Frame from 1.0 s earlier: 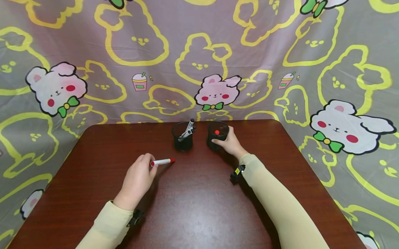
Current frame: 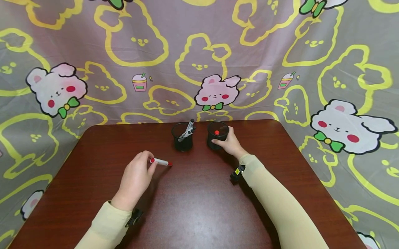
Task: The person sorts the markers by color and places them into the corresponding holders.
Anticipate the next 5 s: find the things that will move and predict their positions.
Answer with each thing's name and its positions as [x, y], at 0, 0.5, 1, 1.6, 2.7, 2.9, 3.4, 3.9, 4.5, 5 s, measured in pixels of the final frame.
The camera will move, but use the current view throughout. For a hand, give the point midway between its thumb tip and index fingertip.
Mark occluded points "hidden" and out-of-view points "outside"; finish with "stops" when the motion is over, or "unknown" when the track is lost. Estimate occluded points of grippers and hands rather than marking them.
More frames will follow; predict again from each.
white marker with red cap: [161, 163] [162, 160] [165, 153] [176, 140] [195, 125] [198, 125] [205, 126] [208, 128] [210, 130] [212, 131]
left hand: [154, 161] [155, 158] [159, 150] [169, 139] [188, 125] [192, 124] [201, 125] [205, 126] [206, 126] [209, 128]

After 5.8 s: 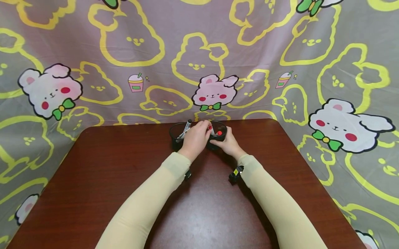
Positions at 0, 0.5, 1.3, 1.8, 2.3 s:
left hand: [211, 129] [213, 130] [215, 133] stops

